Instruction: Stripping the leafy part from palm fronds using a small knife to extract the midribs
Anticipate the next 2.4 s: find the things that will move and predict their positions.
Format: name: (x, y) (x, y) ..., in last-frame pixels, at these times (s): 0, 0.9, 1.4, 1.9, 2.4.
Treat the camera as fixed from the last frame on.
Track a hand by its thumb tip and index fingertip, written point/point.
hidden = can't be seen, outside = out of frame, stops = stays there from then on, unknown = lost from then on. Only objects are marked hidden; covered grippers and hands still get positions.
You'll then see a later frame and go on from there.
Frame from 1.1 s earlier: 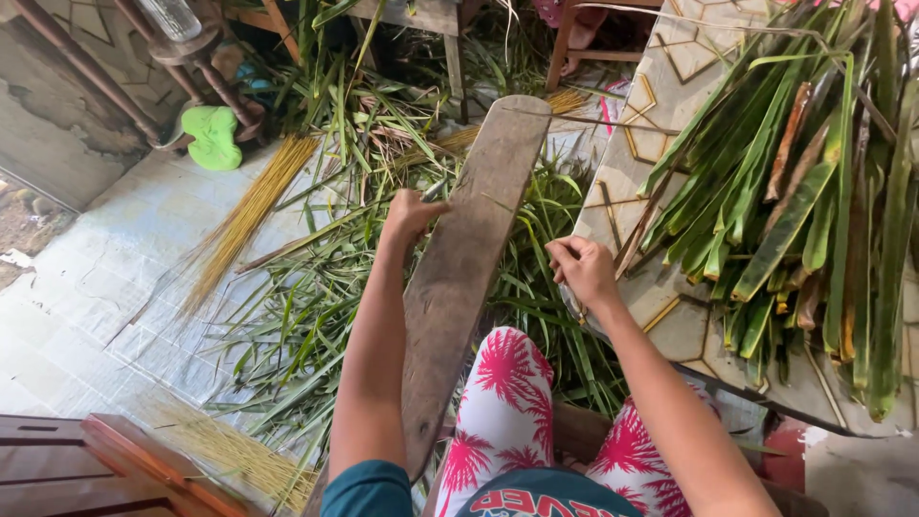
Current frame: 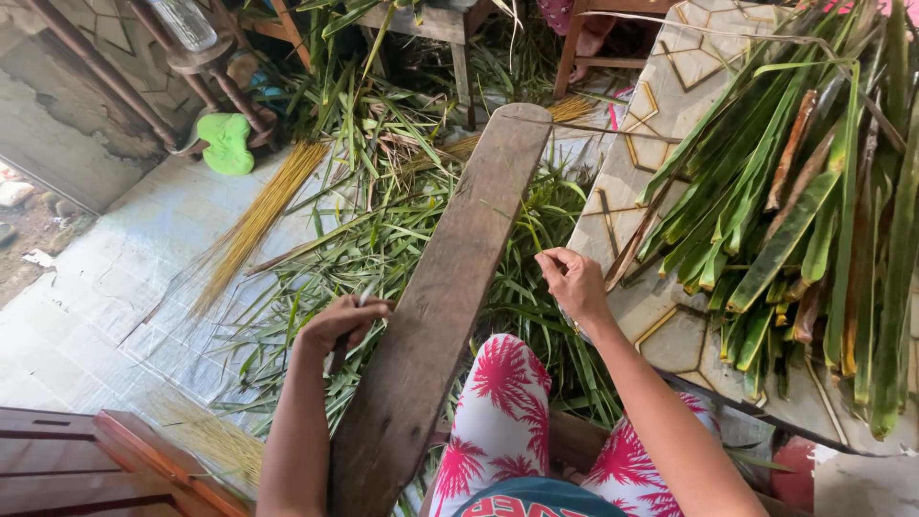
small knife with dark handle: (346, 333) (460, 278) (461, 289) (462, 291) (471, 292)
thin green palm midrib: (534, 234) (520, 244) (517, 243) (507, 237) (518, 235)
left hand: (390, 309)/(389, 316) (471, 241)/(478, 237) (480, 249)/(488, 229) (484, 253)/(496, 234) (494, 259)/(506, 243)
right hand: (538, 258)/(536, 262) (525, 266)/(525, 261) (521, 271)/(520, 267) (504, 252)/(501, 247) (508, 252)/(510, 250)

